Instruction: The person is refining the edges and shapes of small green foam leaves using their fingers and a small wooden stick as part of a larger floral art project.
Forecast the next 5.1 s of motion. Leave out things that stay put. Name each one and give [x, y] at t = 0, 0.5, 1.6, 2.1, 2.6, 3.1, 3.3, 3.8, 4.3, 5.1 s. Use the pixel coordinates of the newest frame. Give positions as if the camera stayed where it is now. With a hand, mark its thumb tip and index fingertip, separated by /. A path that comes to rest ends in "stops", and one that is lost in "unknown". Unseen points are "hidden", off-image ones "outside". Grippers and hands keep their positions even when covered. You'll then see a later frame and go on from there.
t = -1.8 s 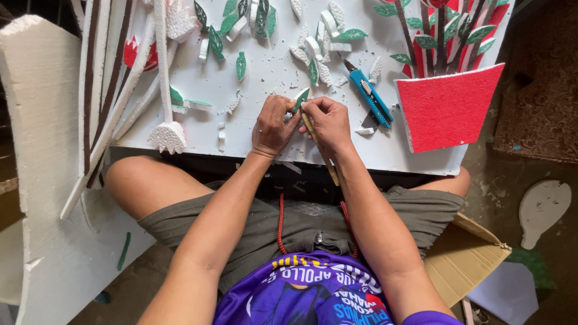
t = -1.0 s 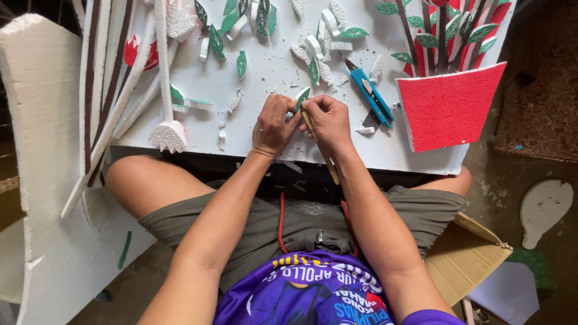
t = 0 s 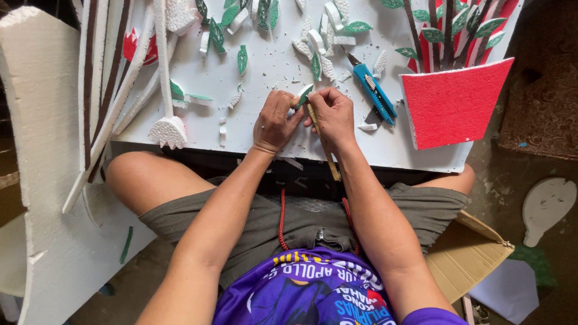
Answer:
small wooden stick tool: [323, 144] [325, 142] [343, 143] [329, 141] [323, 142] [326, 142] stops
left hand: [305, 102]/[296, 108] [306, 105]/[297, 108] [299, 100]/[298, 97] [305, 101]/[302, 89] [305, 104]/[299, 96] [304, 104]/[298, 97] [305, 105]/[298, 98] [306, 105]/[300, 101] stops
right hand: [311, 96]/[310, 100] [312, 96]/[311, 101] [328, 95]/[328, 100] [322, 91]/[319, 96] [314, 95]/[312, 100] [315, 95]/[313, 100] [314, 95]/[314, 101] [312, 98]/[311, 102] stops

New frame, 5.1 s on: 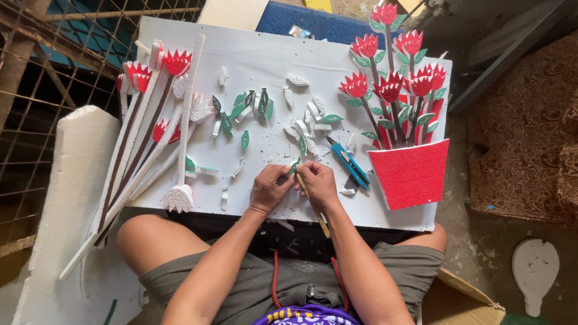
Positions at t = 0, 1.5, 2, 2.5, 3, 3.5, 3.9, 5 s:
left hand: [294, 174]/[289, 173] [294, 173]/[290, 172] [293, 174]/[289, 172] [293, 174]/[289, 172] [293, 174]/[289, 172] [291, 170]/[290, 163] stops
right hand: [298, 167]/[297, 172] [297, 170]/[296, 173] [296, 169]/[295, 174] [294, 172]/[293, 176] [295, 174]/[293, 177] [308, 161]/[305, 162] [305, 167]/[303, 168] [299, 172]/[298, 173]

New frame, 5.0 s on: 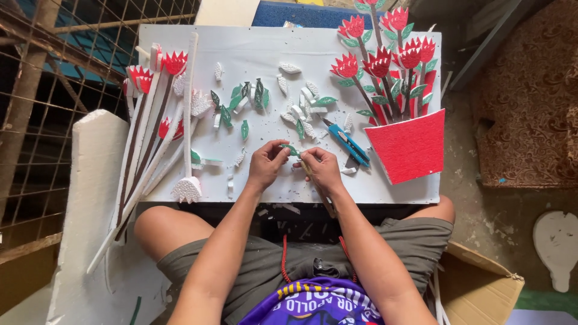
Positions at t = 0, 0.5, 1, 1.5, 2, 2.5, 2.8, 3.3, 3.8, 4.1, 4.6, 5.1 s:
small green foam leaf: [290, 150] [290, 157] [294, 159] [297, 153] [298, 155] [295, 154] [290, 150] [292, 156] [300, 165] [300, 164] [310, 178] [307, 183]
small wooden stick tool: [318, 190] [314, 192] [323, 197] [327, 194] [334, 200] [334, 198] [340, 194] [336, 205] [339, 214] [340, 215] [347, 222] hidden
left hand: [288, 150]/[289, 143] [291, 163]/[284, 156] [296, 167]/[289, 160] [305, 162]/[297, 155] [307, 164]/[299, 154] [300, 163]/[292, 152] [292, 155]/[287, 140] [289, 150]/[291, 140] [299, 161]/[297, 145] [299, 166]/[297, 143] [310, 185]/[303, 154] [303, 179]/[307, 165]
right hand: [298, 154]/[298, 155] [302, 153]/[301, 155] [303, 159]/[304, 162] [306, 152]/[309, 157] [303, 155]/[306, 159] [304, 156]/[306, 159] [319, 149]/[319, 155] [313, 159]/[314, 166] [317, 167]/[317, 172] [315, 170]/[317, 175] [320, 178]/[319, 180] [316, 182]/[315, 186]

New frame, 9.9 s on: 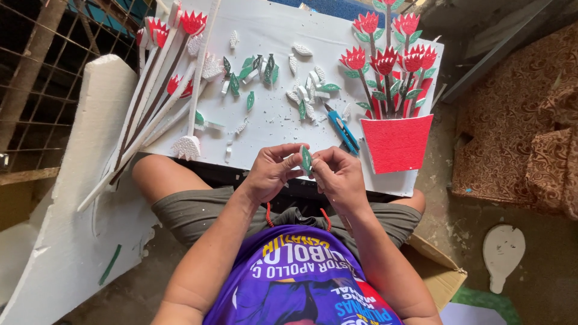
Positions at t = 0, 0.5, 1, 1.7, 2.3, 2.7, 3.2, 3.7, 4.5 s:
small green foam leaf: [306, 160] [307, 160] [306, 161] [307, 161] [307, 160] [308, 146] [310, 152] stops
small wooden stick tool: [348, 222] [347, 222] [347, 221] [345, 221] [346, 219] [338, 198] [338, 193] [335, 202] [331, 204]
right hand: [312, 162]/[311, 165] [312, 163]/[311, 166] [311, 164]/[311, 168] [313, 163]/[312, 168] [314, 162]/[313, 167] [332, 151]/[330, 156] [327, 145]/[326, 149] [315, 155]/[315, 159] [311, 157]/[312, 161]

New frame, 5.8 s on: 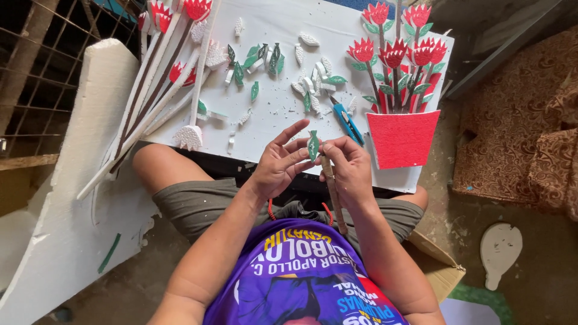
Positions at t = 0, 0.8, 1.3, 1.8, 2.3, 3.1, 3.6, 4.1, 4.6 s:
small wooden stick tool: [333, 194] [335, 195] [335, 196] [333, 197] [335, 199] [343, 213] [344, 213] stops
left hand: [308, 151]/[308, 119] [299, 145]/[305, 124] [306, 150]/[306, 124] [301, 135]/[304, 128] [309, 148]/[307, 124] stops
right hand: [324, 146]/[322, 148] [324, 148]/[321, 153] [324, 148]/[321, 154] [321, 151]/[318, 157] [318, 151]/[319, 157] [313, 154]/[314, 157] stops

